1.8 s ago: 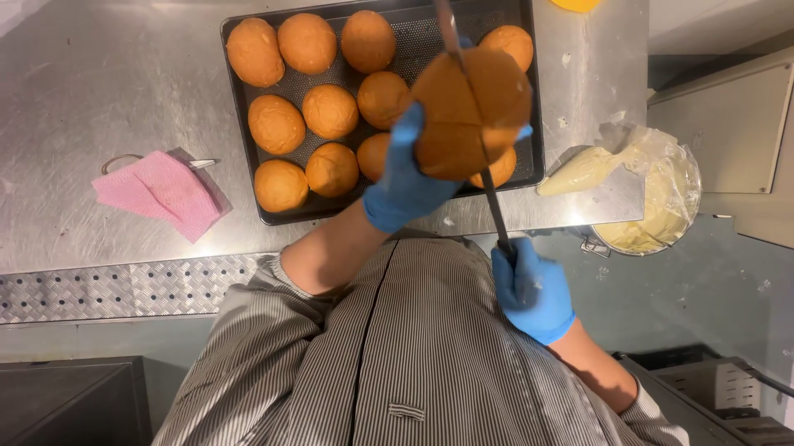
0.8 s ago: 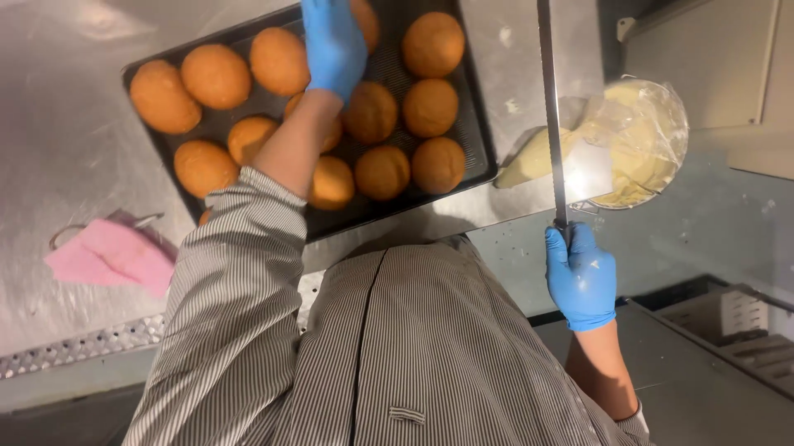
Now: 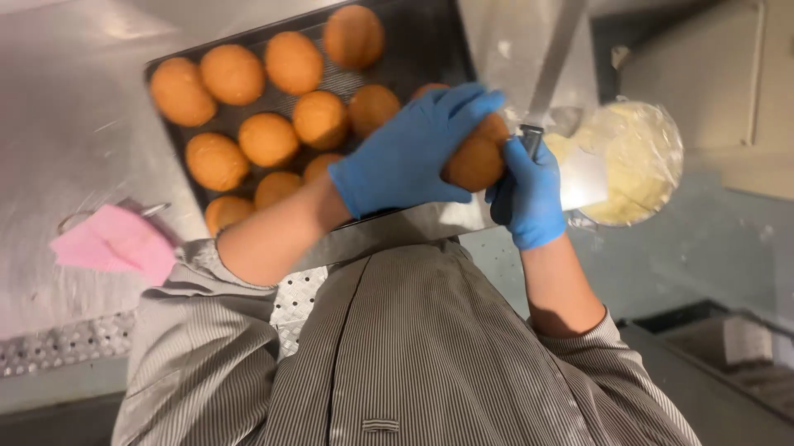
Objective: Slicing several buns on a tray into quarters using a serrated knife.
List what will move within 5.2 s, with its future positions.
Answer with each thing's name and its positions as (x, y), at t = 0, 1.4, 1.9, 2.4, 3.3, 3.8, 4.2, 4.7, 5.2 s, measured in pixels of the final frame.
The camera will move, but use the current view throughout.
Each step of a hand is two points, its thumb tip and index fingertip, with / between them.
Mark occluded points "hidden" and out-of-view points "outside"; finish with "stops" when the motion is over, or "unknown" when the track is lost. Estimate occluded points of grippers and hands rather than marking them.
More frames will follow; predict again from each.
long serrated knife: (553, 68) (391, 161) (389, 154) (395, 167) (395, 173) (399, 178) (484, 212) (411, 150) (425, 156)
round golden bun: (475, 151) (380, 193) (347, 200) (334, 183) (339, 191) (340, 210) (307, 175) (339, 170) (381, 181)
left hand: (469, 188)/(490, 85) (347, 192)/(383, 161) (315, 197)/(369, 140) (286, 171)/(350, 138) (298, 169)/(361, 127) (305, 189)/(367, 136) (279, 162)/(344, 128) (318, 145)/(372, 124) (350, 153)/(401, 126)
right hand: (517, 140)/(508, 139) (426, 249)/(438, 246) (432, 253)/(438, 252) (450, 272)/(458, 265) (451, 268)/(462, 268) (452, 267)/(463, 266) (499, 269)/(509, 270) (448, 252)/(454, 243) (448, 255)/(460, 253)

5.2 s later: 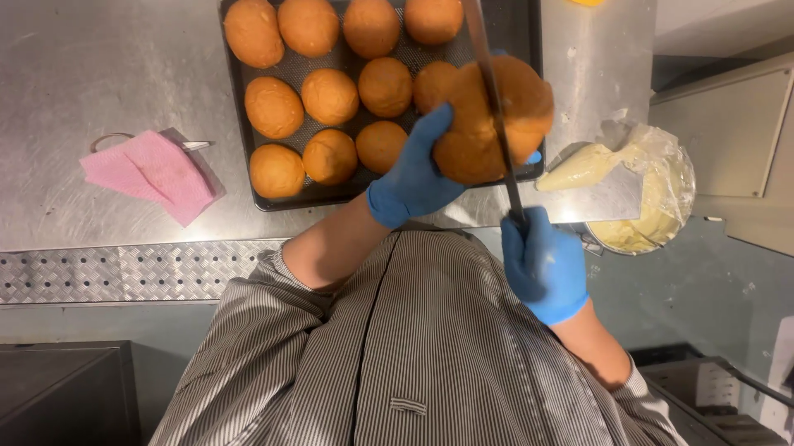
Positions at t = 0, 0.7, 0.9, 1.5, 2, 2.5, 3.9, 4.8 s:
long serrated knife: (499, 124) (483, 122) (486, 121) (576, 110) (548, 83) (477, 91) (457, 142) (463, 143)
round golden bun: (493, 120) (504, 118) (514, 104) (484, 19) (487, 55) stops
round golden bun: (273, 107) (273, 107) (273, 107) (273, 107) (273, 107) (232, 120) (440, 159) (478, 187)
left hand: (436, 103)/(485, 89) (431, 111)/(491, 93) (440, 122)/(474, 90) (448, 36)/(435, 22) (342, 62)/(309, 25) (229, 118)/(214, 121) (382, 132)/(440, 103) (424, 169)/(459, 153)
right hand: (504, 226)/(515, 224) (498, 240)/(509, 240) (511, 224)/(523, 224) (576, 194)/(582, 194) (568, 163)/(577, 169) (511, 159)/(521, 159) (484, 243)/(489, 235) (488, 248)/(494, 242)

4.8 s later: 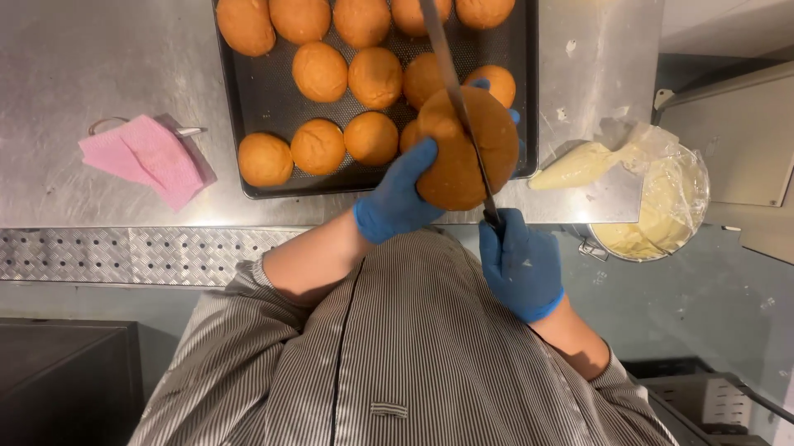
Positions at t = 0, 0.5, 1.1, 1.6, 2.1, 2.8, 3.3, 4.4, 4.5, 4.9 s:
long serrated knife: (464, 118) (453, 124) (460, 134) (465, 134) (449, 146) (451, 134) (462, 129) (475, 129) (477, 115) (461, 110)
round golden bun: (465, 147) (458, 139) (421, 121) (454, 136) (443, 118) (452, 142) (429, 115) (478, 131) (481, 127) (453, 112)
left hand: (421, 143)/(460, 128) (412, 136)/(462, 115) (382, 113)/(421, 87) (392, 123)/(452, 84) (372, 110)/(440, 75) (354, 111)/(440, 97) (364, 93)/(423, 74) (405, 126)/(450, 95) (414, 126)/(454, 103) (394, 109)/(448, 89)
right hand: (485, 229)/(493, 224) (477, 230)/(487, 223) (500, 251)/(509, 243) (493, 242)/(504, 237) (490, 250)/(502, 249) (490, 234)/(502, 233) (494, 241)/(501, 228) (482, 233)/(491, 229) (481, 225)/(491, 221) (471, 222)/(482, 217)

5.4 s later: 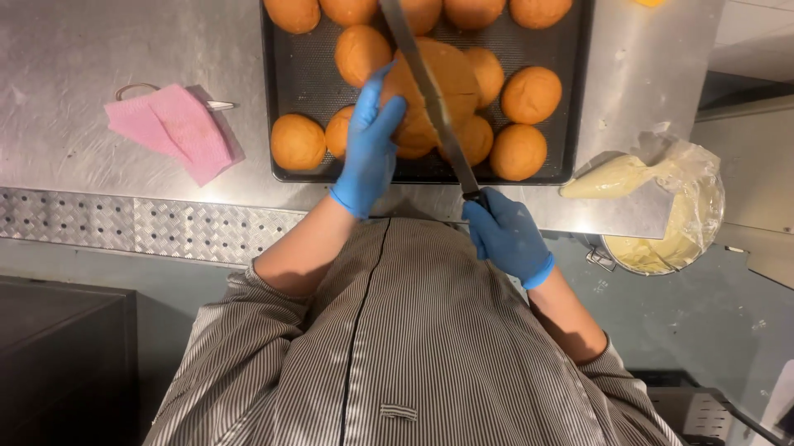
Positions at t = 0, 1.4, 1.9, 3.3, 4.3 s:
long serrated knife: (434, 109) (633, 126) (563, 112) (495, 120) (524, 142)
round golden bun: (429, 94) (290, 58) stops
round golden bun: (362, 56) (443, 140) (481, 130) (504, 145) (513, 129)
left hand: (398, 104)/(394, 62) (407, 164)/(456, 100) (433, 83)/(501, 58) (456, 134)/(507, 122) (462, 101)/(520, 82)
right hand: (468, 205)/(471, 212) (564, 197)/(553, 198) (524, 213)/(524, 205) (498, 233)/(509, 234) (525, 257)/(535, 255)

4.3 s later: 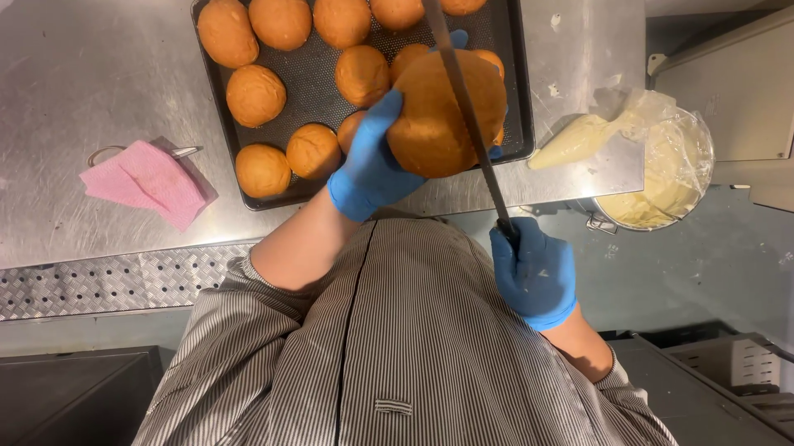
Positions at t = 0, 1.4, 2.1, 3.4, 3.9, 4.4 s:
long serrated knife: (471, 124) (431, 141) (477, 117) (401, 93) (446, 72) (502, 110)
round golden bun: (447, 113) (425, 129) (449, 112) (378, 84) (299, 67) (283, 83)
left hand: (393, 98)/(449, 69) (350, 89)/(432, 81) (403, 99)/(457, 79) (368, 98)/(368, 65) (294, 71)/(285, 55) (385, 101)/(352, 64)
right hand: (497, 231)/(506, 228) (484, 234)/(498, 226) (489, 227)/(496, 219) (451, 202)/(464, 203) (484, 174)/(494, 179) (515, 203)/(525, 208)

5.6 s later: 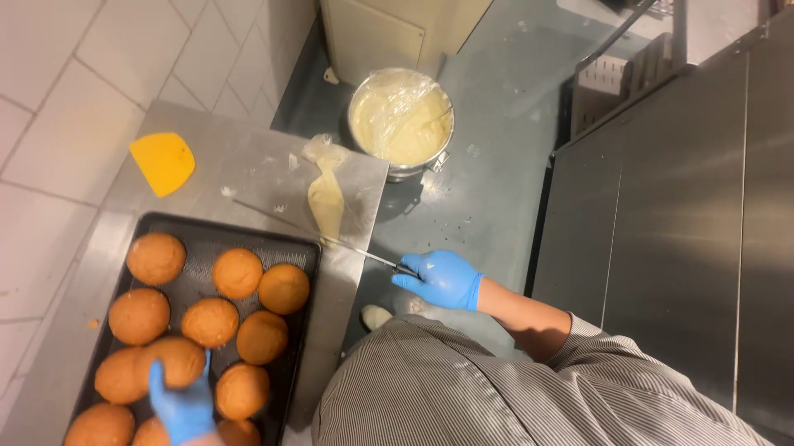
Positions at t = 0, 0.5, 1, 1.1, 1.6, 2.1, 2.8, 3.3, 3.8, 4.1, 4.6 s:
long serrated knife: (329, 239) (224, 258) (154, 302) (140, 303) (191, 310) (212, 321) (192, 359) (199, 323) (224, 315) (226, 309) (240, 312)
round golden bun: (171, 364) (200, 322) (148, 337) (183, 333) (165, 360) (161, 363) (146, 403) (168, 369) (149, 366) (156, 358) (153, 375)
left hand: (151, 382)/(162, 353) (132, 360)/(166, 285) (127, 376)/(163, 289) (157, 366)/(182, 291) (175, 389)/(181, 329) (145, 389)/(178, 321) (118, 436)/(155, 329) (130, 387)/(156, 321) (133, 383)/(165, 314) (135, 380)/(161, 318) (135, 388)/(161, 329)
right hand: (396, 283)/(407, 275) (348, 306)/(338, 293) (304, 332)/(292, 319) (295, 331)/(289, 319) (313, 344)/(311, 335) (326, 349)/(324, 338) (323, 355)/(316, 341) (330, 345)/(324, 335) (343, 339)/(342, 330) (334, 336)/(337, 326) (345, 338)/(346, 329)

